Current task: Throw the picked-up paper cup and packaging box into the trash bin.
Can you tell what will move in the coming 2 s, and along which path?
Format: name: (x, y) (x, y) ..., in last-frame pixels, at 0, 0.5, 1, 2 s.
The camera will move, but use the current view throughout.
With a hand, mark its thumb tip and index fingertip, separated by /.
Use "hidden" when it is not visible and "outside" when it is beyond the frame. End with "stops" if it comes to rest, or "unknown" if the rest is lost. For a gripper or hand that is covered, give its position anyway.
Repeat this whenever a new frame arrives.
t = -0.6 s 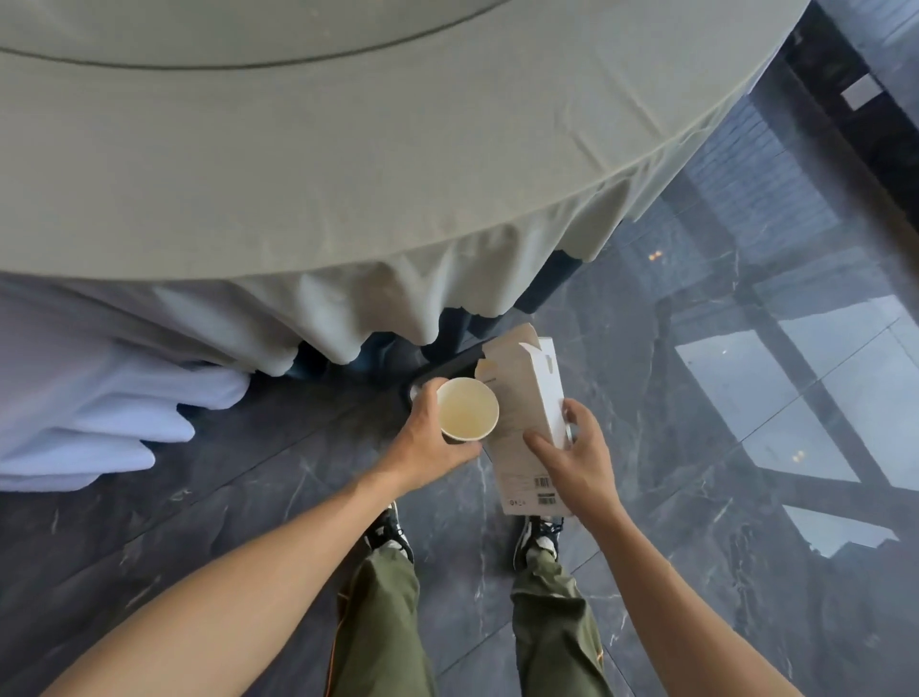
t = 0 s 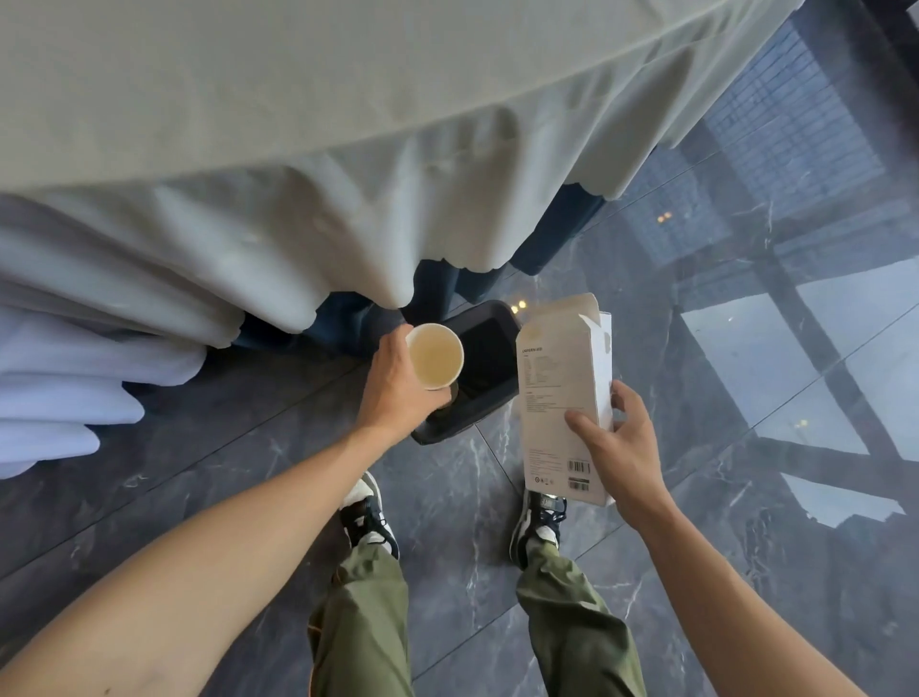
white paper cup: (432, 356) (443, 383) (439, 389) hidden
white packaging box: (563, 402) (542, 409) (522, 420) (465, 386)
left hand: (454, 398)/(416, 338) (459, 417)/(421, 361) (451, 407)/(441, 410) (448, 391)/(439, 391)
right hand: (569, 413)/(596, 388) (547, 419)/(571, 395) (527, 424)/(546, 408) (495, 377)/(494, 395)

